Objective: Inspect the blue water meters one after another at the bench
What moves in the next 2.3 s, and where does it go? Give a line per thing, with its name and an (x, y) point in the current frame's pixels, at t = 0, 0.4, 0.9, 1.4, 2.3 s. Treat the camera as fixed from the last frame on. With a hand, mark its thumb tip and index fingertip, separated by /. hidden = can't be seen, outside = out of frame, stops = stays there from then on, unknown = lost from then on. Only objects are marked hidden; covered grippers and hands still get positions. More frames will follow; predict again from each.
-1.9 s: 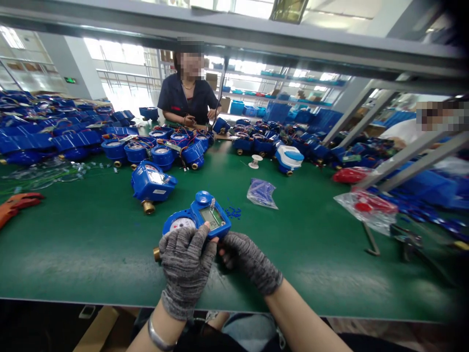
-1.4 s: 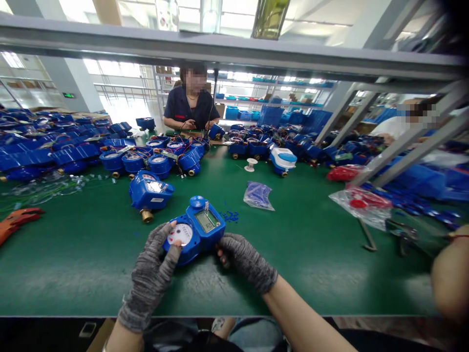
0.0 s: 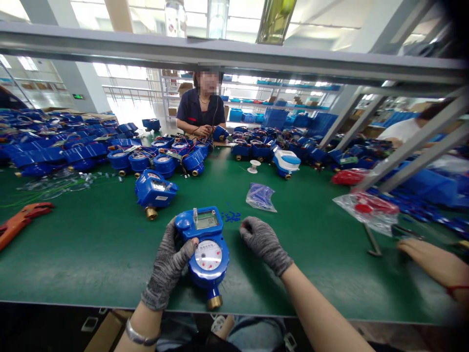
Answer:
right hand: (242, 227)/(242, 229) (227, 237)/(225, 239) (226, 241)/(223, 241) (226, 237)/(223, 239) (224, 247)/(223, 247)

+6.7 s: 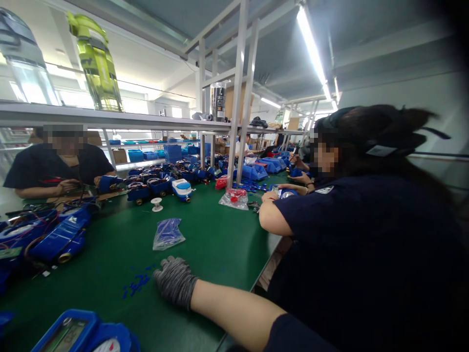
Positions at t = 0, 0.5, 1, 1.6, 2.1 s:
right hand: (158, 283)/(160, 275) (164, 277)/(161, 267) (156, 276)/(156, 277) outside outside

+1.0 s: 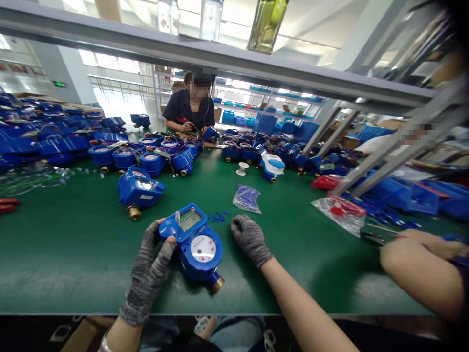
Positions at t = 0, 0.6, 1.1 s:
blue water meter: (193, 242) (185, 237) (184, 236)
right hand: (234, 224)/(232, 225) (186, 247)/(187, 254) (182, 266)/(178, 260)

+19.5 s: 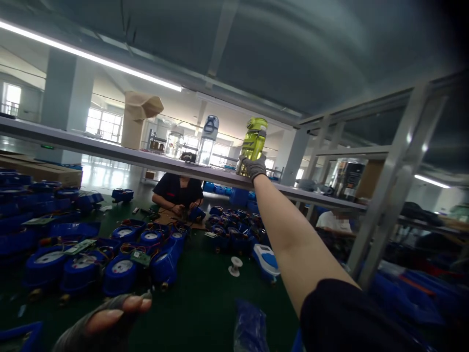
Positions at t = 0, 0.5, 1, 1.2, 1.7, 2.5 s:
yellow-green water bottle: (253, 145) (260, 179) stops

